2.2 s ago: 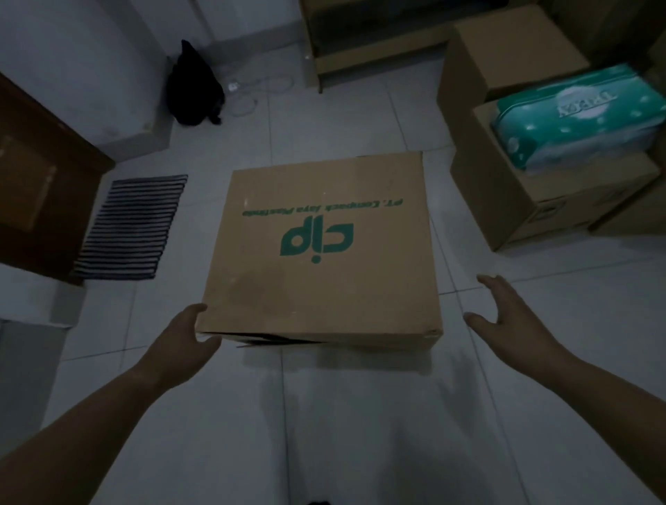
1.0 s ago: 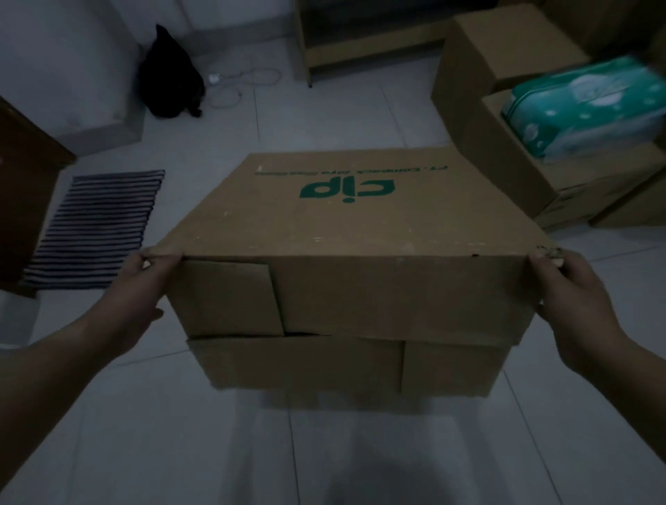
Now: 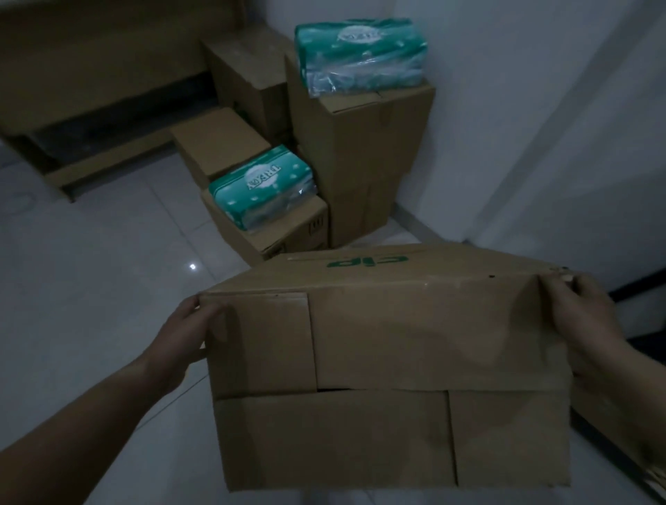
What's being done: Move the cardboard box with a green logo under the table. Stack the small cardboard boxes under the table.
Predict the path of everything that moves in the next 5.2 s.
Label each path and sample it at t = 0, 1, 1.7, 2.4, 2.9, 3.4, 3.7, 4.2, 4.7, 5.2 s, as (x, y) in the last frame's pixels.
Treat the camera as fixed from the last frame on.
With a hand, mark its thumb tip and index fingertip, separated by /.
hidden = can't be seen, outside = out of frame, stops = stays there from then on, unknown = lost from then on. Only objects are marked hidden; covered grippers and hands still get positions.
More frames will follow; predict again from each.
large cardboard box with green logo and folded flaps: (387, 364) (426, 285) (434, 258) (385, 232) (385, 232) (385, 232) (385, 232) (385, 232) (385, 232) hidden
left hand: (225, 296)/(229, 291) (331, 251)/(318, 253) (357, 256)/(325, 245) outside unknown
right hand: (552, 268)/(547, 279) (501, 245)/(531, 257) (483, 261)/(498, 241) outside unknown

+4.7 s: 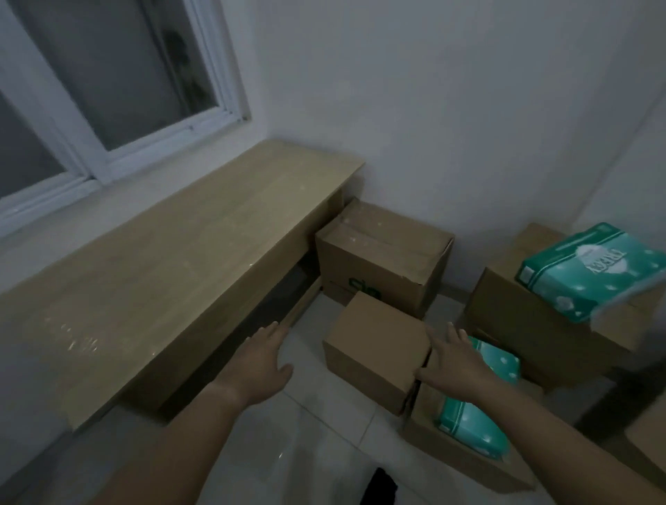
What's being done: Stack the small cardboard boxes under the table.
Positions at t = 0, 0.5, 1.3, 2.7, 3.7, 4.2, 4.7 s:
small plain cardboard box: (377, 349) (377, 349) (379, 341) (352, 308) (396, 197) (401, 210) (397, 195)
left hand: (296, 361)/(288, 321) (332, 304)/(328, 284) (344, 337)/(340, 323) (309, 294)/(308, 288) (350, 163)/(351, 161) (361, 169)/(363, 165) (347, 208)/(346, 211)
right hand: (411, 370)/(426, 324) (401, 332)/(419, 314) (395, 368)/(415, 364) (387, 334)/(400, 326) (445, 188)/(452, 186) (444, 183)/(470, 174) (413, 224)/(421, 229)

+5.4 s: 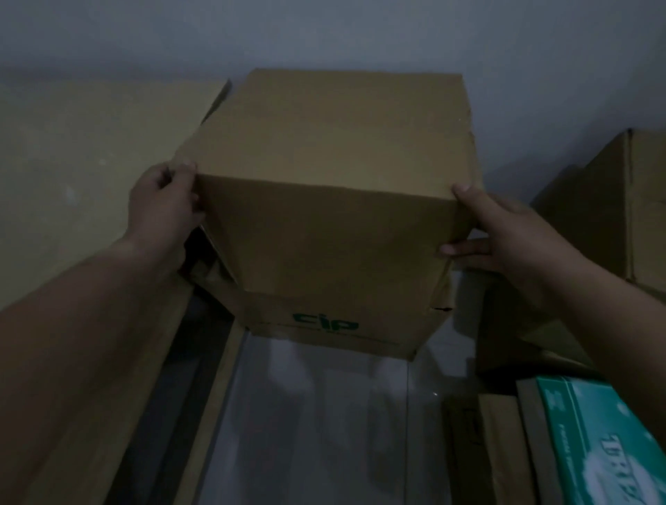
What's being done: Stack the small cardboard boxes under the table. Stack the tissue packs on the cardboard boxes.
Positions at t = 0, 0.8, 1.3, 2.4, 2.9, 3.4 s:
small plain cardboard box: (338, 187) (313, 183) (353, 186) stops
green Trecy tissue pack: hidden hidden outside outside outside (611, 218)
medium brown cardboard box: (604, 229) (604, 229) (604, 229) outside outside (560, 298)
small brown cardboard box: (510, 349) (510, 349) (510, 349) (527, 362) (507, 352) (460, 362)
left hand: (188, 154)/(199, 167) (385, 284)/(366, 299) (541, 394)/(494, 361) (584, 380)/(549, 370) (559, 375)/(548, 368) (472, 351)/(473, 347)
right hand: (455, 182)/(455, 188) (425, 327)/(426, 307) outside outside outside (599, 381)/(586, 359)

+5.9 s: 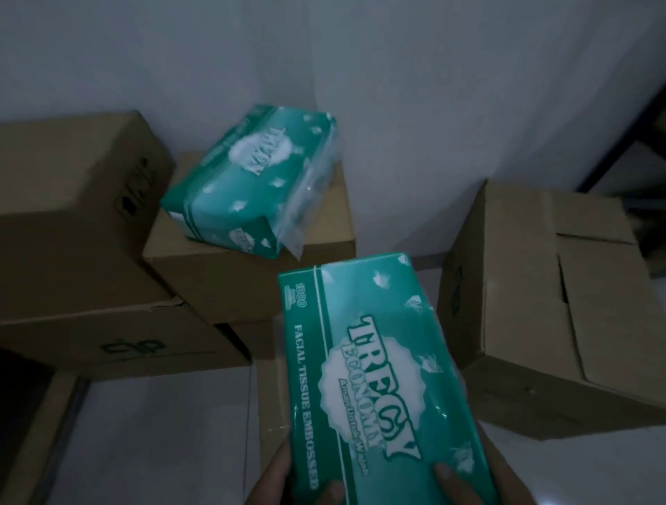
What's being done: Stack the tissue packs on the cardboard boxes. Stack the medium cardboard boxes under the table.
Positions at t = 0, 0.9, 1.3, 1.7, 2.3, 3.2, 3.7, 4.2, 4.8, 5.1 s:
taped cardboard box with handling symbols: (271, 406) (271, 406) (271, 406) (271, 406) (271, 406) (337, 410) (339, 444) outside hidden outside
green Trecy tissue pack: hidden (237, 127) (210, 136) (219, 121) (210, 112) (202, 124) (198, 130) stops
green Trecy tissue pack: (255, 177) (255, 177) (238, 241) (229, 222) (219, 204) stops

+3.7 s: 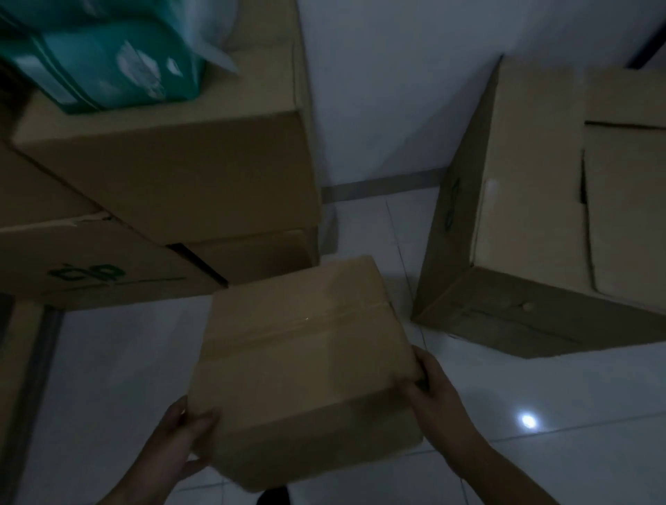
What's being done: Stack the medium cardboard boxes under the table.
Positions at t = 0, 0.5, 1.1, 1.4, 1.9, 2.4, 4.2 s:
large cardboard box with green logo and folded flaps: (546, 219) (546, 219) (546, 219) (546, 219) (546, 219) (546, 219) (416, 326)
taped cardboard box with handling symbols: (304, 370) (252, 488) hidden hidden outside outside (506, 113)
left hand: (217, 410)/(209, 388) outside unknown
right hand: (399, 372)/(405, 344) outside unknown

